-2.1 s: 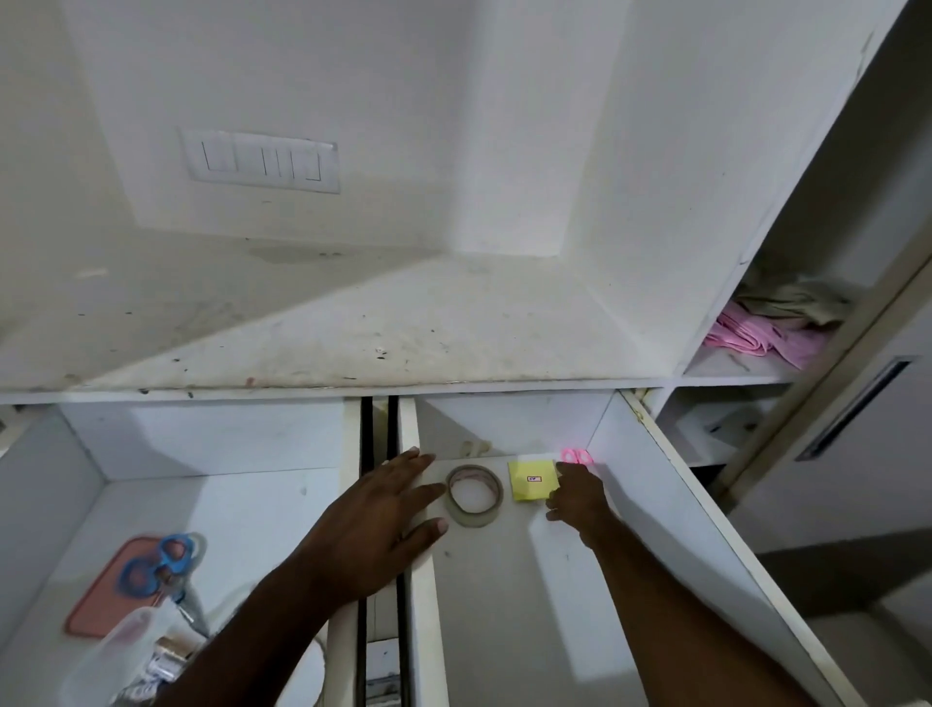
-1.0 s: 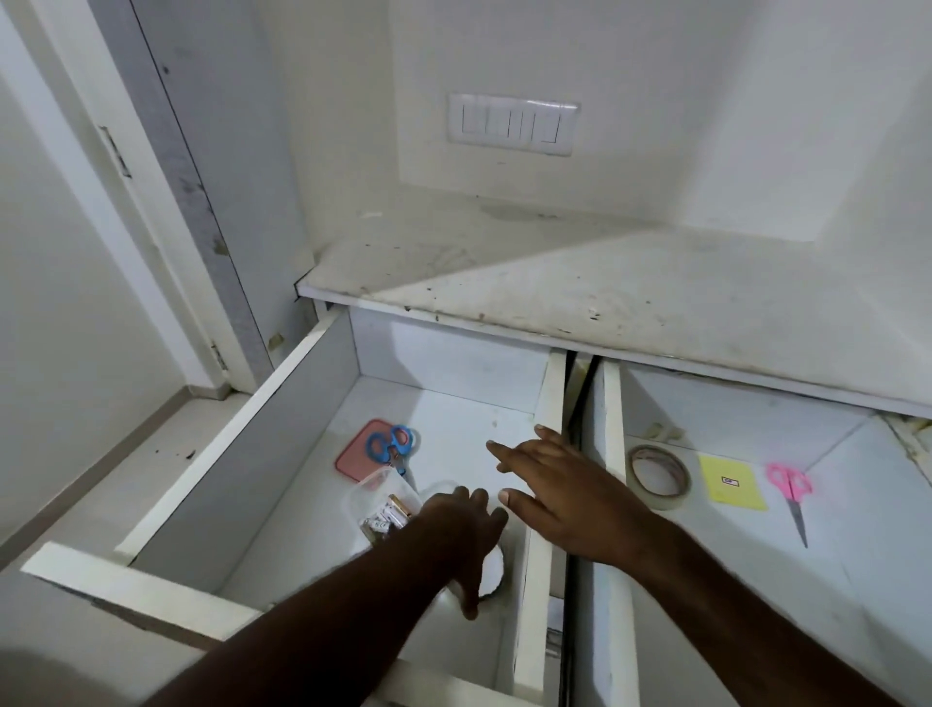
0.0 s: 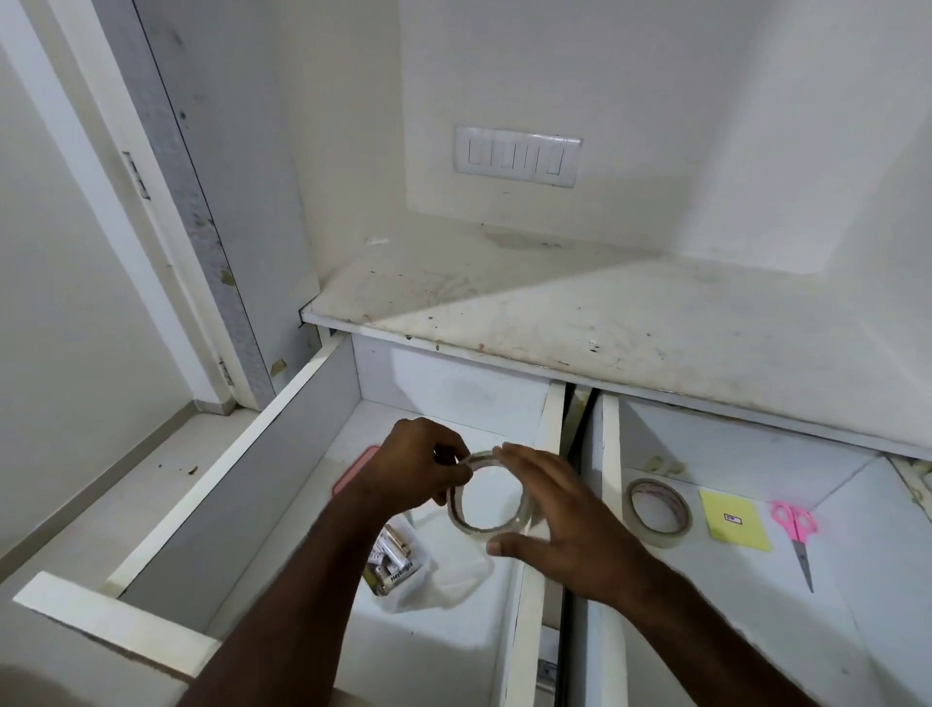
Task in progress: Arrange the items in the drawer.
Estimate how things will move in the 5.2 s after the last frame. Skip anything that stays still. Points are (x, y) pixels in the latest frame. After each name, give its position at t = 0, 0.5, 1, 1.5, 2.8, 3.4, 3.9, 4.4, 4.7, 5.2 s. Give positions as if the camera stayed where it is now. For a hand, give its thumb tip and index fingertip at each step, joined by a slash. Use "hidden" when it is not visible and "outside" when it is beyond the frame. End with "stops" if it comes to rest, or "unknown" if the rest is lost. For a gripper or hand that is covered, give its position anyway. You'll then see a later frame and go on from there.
clear tape roll: (489, 496) (496, 470) (499, 448) stops
pink container lid: (351, 472) (351, 472) (351, 472) (354, 488) (373, 413) (352, 495) (357, 507) (362, 522) (365, 518) (373, 522)
clear plastic container of batteries: (392, 561) (392, 561) (392, 561) (375, 543) (354, 538) (354, 538) (354, 538) (354, 538) (354, 538) hidden
left hand: (464, 472)/(466, 471) (432, 474)/(438, 463) (375, 478)/(388, 460) (374, 483)/(410, 451) (362, 414)/(391, 393) (354, 462)/(371, 463) (358, 478)/(368, 483) (357, 505)/(358, 496) (364, 484)/(367, 482) (358, 559)/(383, 466)
right hand: (486, 541)/(494, 447) (479, 503)/(502, 473) (490, 459)/(501, 457) (404, 530)/(405, 527) (408, 439)/(416, 433) (335, 506)/(382, 434) (336, 530)/(386, 471) (331, 547)/(389, 490) (363, 562)/(375, 471) (383, 563)/(384, 482)

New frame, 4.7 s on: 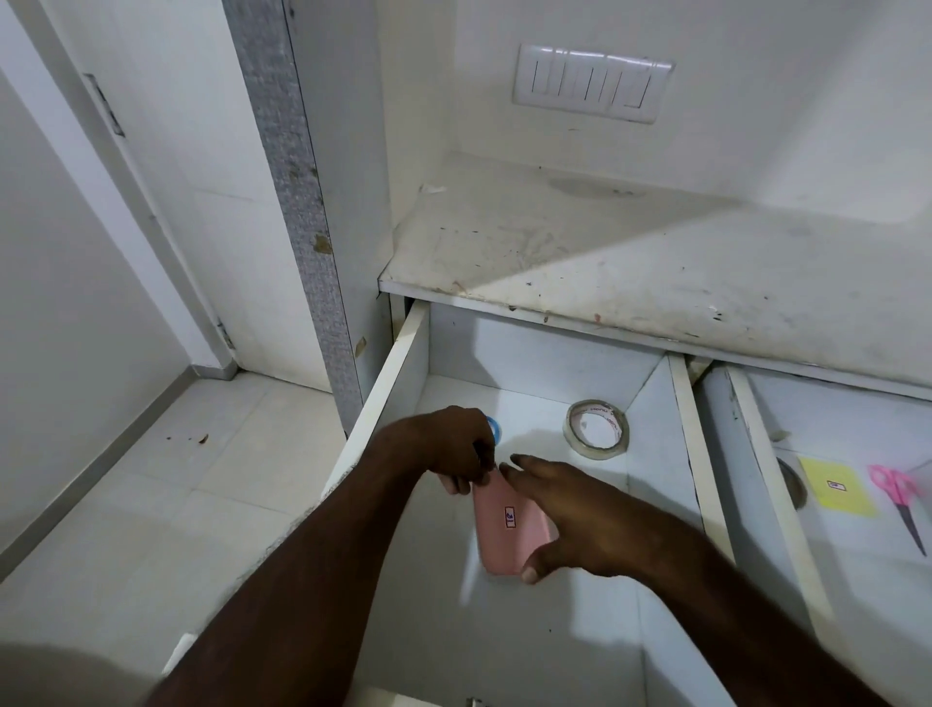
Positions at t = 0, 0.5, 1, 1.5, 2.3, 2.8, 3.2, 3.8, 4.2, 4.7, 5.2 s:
pink container lid: (511, 522) (510, 526) (506, 527) (516, 524) (458, 482) (478, 415) (460, 367) (453, 373) stops
clear plastic container of batteries: (510, 574) hidden hidden hidden (470, 544) (460, 488) (453, 451) (444, 408) stops
blue-handled scissors: (492, 434) (492, 434) (492, 434) (492, 434) (484, 452) (548, 440) (551, 430) (536, 392) (547, 402) (528, 416) (529, 415)
left hand: (481, 477)/(481, 473) (492, 560)/(495, 454) (487, 512)/(472, 437) (512, 569)/(489, 468) (486, 520)/(417, 440) (492, 444)/(458, 388) (485, 390)/(444, 359) (521, 412)/(534, 424) (539, 425)/(550, 430) (497, 471)/(502, 463) (557, 503)/(558, 479)
right hand: (519, 571)/(501, 464) (527, 566)/(504, 473) (537, 522)/(539, 464) (532, 530)/(500, 463) (491, 476)/(506, 462) (554, 463)/(566, 484) (563, 450)/(564, 470) (562, 439)/(550, 446) (542, 462)/(552, 484) (530, 453)/(531, 461) (579, 447)/(576, 451)

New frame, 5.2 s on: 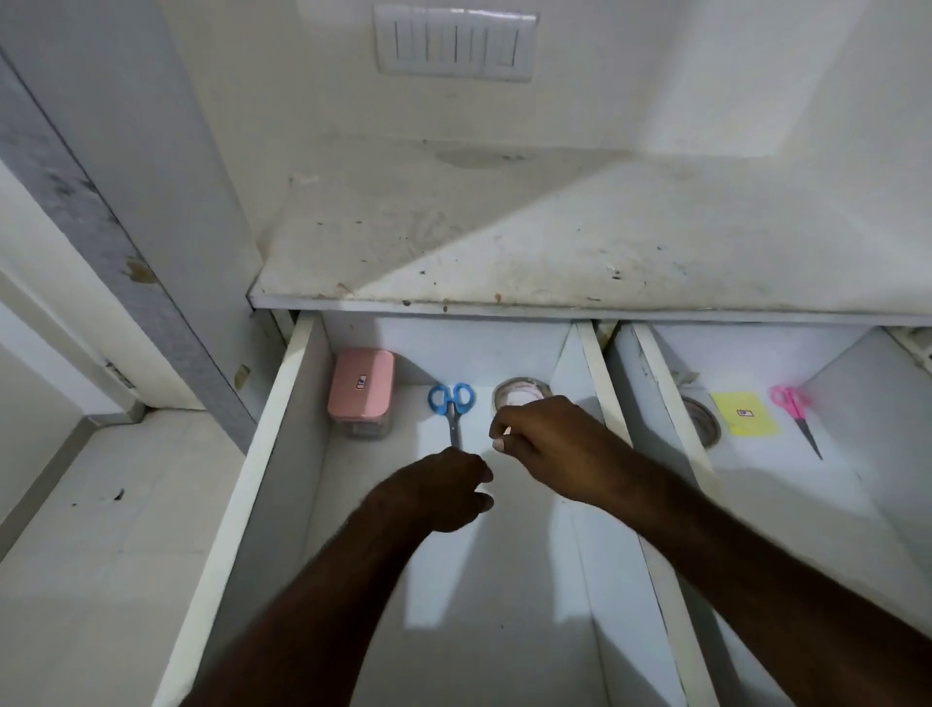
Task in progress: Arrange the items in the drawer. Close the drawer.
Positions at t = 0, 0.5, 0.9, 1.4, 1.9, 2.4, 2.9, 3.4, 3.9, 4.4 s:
drawer with white front: (794, 488) (794, 488) (794, 488) outside (897, 368) (830, 346) (787, 375) stops
drawer with brown front: (437, 510) (437, 510) (437, 510) (437, 510) (437, 510) (437, 510) (437, 510) (434, 535) (445, 441) (431, 362)
left hand: (489, 498)/(489, 470) (651, 439)/(673, 405) (693, 340)/(679, 286) (689, 314)/(694, 281) (700, 302)/(692, 282) (700, 314)/(686, 282) (617, 626)/(576, 572) (599, 647)/(579, 568) (614, 492)/(530, 360) (566, 329)/(531, 271)
right hand: (499, 438)/(498, 441) (730, 545)/(706, 524) outside/(926, 597) (863, 495)/(848, 489) (757, 307)/(755, 291) (679, 322)/(683, 275) (558, 329)/(564, 276) (576, 310)/(584, 274) (601, 312)/(592, 278) (591, 340)/(590, 275)

